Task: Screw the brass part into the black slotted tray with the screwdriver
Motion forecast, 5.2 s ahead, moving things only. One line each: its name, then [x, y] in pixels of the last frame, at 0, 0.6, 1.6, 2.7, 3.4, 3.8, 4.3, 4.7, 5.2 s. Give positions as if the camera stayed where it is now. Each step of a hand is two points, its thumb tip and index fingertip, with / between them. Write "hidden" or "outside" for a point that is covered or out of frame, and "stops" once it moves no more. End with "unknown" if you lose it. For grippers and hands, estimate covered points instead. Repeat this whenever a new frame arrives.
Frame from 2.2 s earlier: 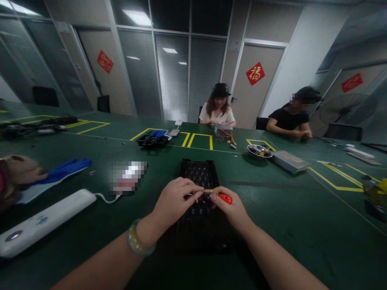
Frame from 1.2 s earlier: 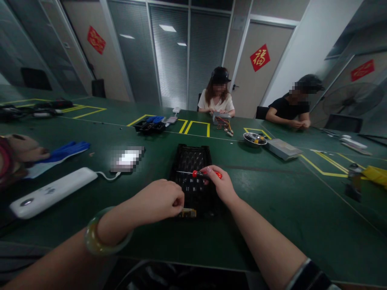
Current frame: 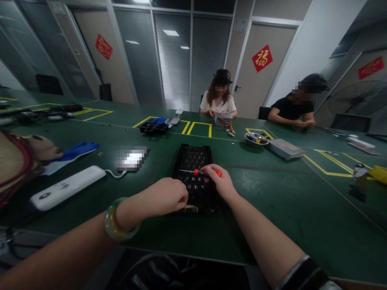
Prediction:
red and black screwdriver: [201, 172] [200, 172] [201, 171] [216, 166] [209, 171] [213, 168] [208, 172] stops
brass part: [187, 208] [187, 208] [188, 191] stops
left hand: [184, 202]/[182, 207] [183, 201]/[181, 206] [178, 181]/[179, 181] [179, 161]/[179, 162] [183, 166]/[184, 171] [183, 174]/[186, 175] [181, 177]/[180, 185] stops
right hand: [207, 167]/[202, 172] [206, 168]/[202, 172] [207, 167]/[203, 171] [231, 158]/[223, 162] [217, 162]/[215, 166] [223, 158]/[219, 164] [218, 160]/[213, 166] stops

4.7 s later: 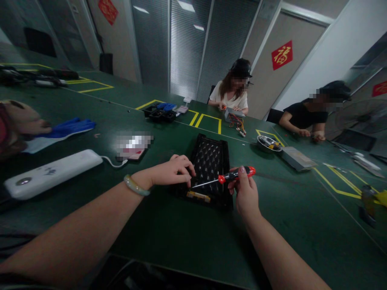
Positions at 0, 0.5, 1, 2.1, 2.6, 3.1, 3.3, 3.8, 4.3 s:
left hand: [191, 179]/[189, 189] [191, 181]/[190, 188] [192, 183]/[189, 188] [190, 185]/[187, 188] [192, 193]/[187, 190] stops
right hand: [241, 167]/[232, 172] [240, 168]/[230, 172] [240, 168]/[231, 171] [239, 168]/[230, 172] [239, 167]/[230, 172] [239, 168]/[230, 172] [240, 167]/[231, 172] [239, 168]/[231, 172] [245, 175]/[238, 175]

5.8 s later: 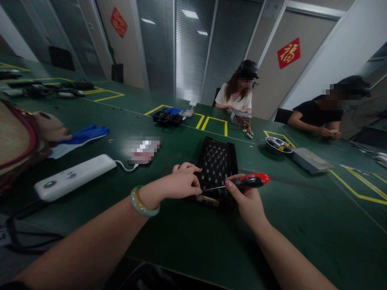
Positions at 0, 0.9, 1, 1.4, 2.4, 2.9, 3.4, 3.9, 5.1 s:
left hand: [203, 192]/[199, 194] [202, 193]/[198, 193] [202, 192]/[199, 192] [201, 191]/[198, 192] [199, 192]/[198, 193] [201, 189]/[201, 189] [172, 154]/[161, 148] [210, 185]/[206, 187] [195, 192]/[212, 192]
right hand: [226, 182]/[228, 181] [230, 179]/[231, 182] [230, 179]/[231, 182] [233, 180]/[234, 183] [225, 188]/[230, 183] [230, 187]/[237, 175] [230, 188]/[237, 179] [231, 188]/[235, 182] [232, 191]/[245, 184]

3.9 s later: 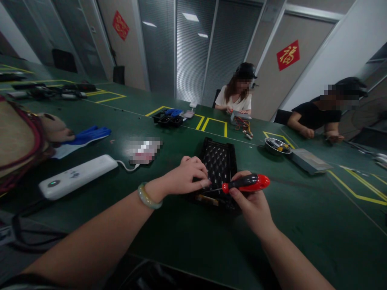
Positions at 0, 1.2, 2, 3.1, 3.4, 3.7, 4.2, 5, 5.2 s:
red and black screwdriver: [233, 186] [233, 189] [232, 187] [233, 186] [233, 189] [235, 187] [251, 185] [236, 180] [244, 181]
left hand: [210, 184]/[206, 186] [195, 191]/[211, 192] [197, 187]/[210, 190] [195, 188]/[209, 189] [194, 186]/[208, 186] [195, 186]/[208, 187] [199, 175]/[205, 178] [201, 174]/[204, 175] [204, 180]/[205, 181]
right hand: [230, 187]/[234, 182] [230, 190]/[243, 183] [230, 190]/[244, 161] [230, 187]/[236, 169] [230, 190]/[236, 174] [232, 187]/[239, 173] [246, 183]/[256, 172] [232, 181]/[240, 173] [241, 179]/[250, 173]

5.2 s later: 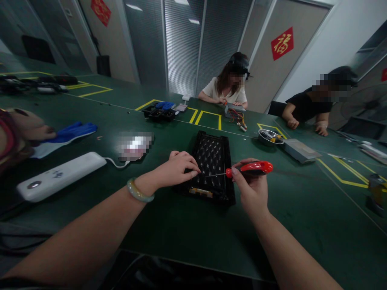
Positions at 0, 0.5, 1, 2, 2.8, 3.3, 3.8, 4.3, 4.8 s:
red and black screwdriver: [236, 172] [247, 170] [244, 169] [244, 170] [244, 170] [244, 170] [247, 168] [251, 170] [246, 182]
left hand: [197, 173]/[199, 175] [202, 182]/[206, 185] [202, 184]/[207, 187] [201, 186]/[207, 189] [203, 187]/[210, 190] [202, 187]/[207, 189] [210, 193]/[209, 191] [206, 186]/[204, 184] [205, 186]/[204, 185]
right hand: [233, 170]/[242, 164] [244, 161]/[253, 164] [242, 161]/[250, 165] [242, 161]/[250, 165] [242, 162]/[250, 165] [243, 161]/[250, 165] [249, 162]/[255, 163] [252, 164]/[260, 163] [240, 179]/[253, 173]

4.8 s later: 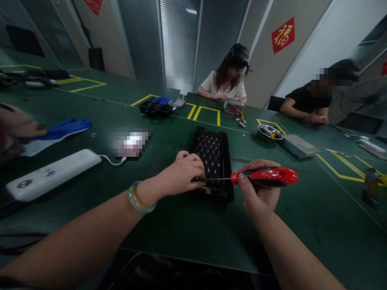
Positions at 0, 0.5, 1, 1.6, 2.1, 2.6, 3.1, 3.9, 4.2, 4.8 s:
red and black screwdriver: [246, 178] [246, 182] [240, 188] [239, 187] [245, 165] [243, 166] [237, 168] stops
left hand: [203, 183]/[203, 182] [202, 182]/[203, 181] [202, 182]/[203, 182] [203, 182]/[208, 181] [205, 179]/[211, 174] [205, 178]/[210, 175] [205, 186]/[208, 187] stops
right hand: [240, 176]/[253, 169] [238, 181]/[254, 173] [231, 190]/[245, 181] [228, 192]/[237, 178] [240, 163]/[246, 158] [239, 162]/[244, 158] [230, 171]/[240, 152] [233, 171]/[253, 143] [232, 168]/[255, 141] [234, 170]/[252, 142]

